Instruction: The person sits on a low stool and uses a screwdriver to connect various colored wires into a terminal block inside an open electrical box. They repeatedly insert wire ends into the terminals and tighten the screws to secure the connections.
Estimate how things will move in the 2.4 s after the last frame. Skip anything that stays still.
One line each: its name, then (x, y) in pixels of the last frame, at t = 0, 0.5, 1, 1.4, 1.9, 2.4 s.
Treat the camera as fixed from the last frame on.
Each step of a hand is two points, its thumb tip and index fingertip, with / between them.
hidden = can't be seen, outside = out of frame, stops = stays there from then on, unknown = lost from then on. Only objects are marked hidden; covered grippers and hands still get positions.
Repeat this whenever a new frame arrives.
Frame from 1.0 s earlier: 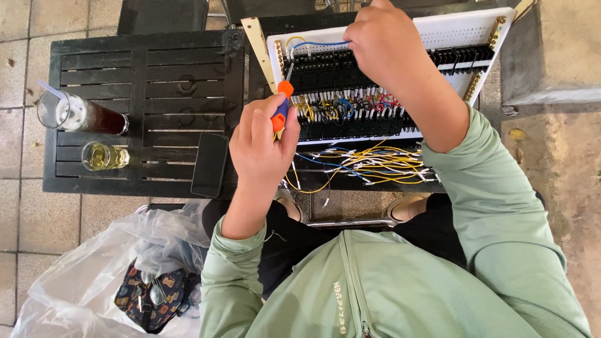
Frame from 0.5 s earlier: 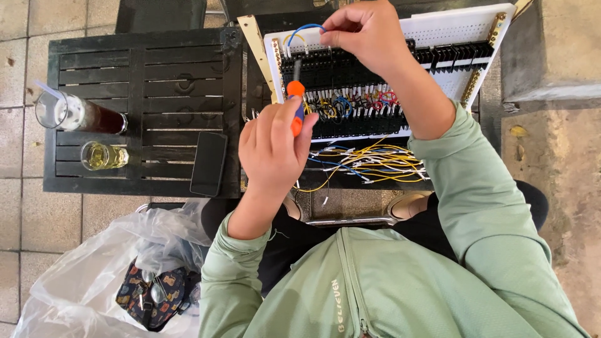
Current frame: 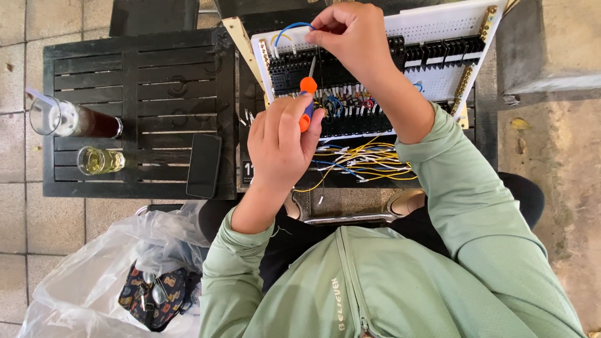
orange and blue screwdriver: (307, 93) (318, 91) (326, 86) (319, 69) (316, 95) (315, 94)
left hand: (320, 113)/(305, 98) (325, 120)/(326, 96) (337, 96)/(345, 93) (332, 116)/(317, 85) (330, 111)/(309, 90) (325, 105)/(305, 75)

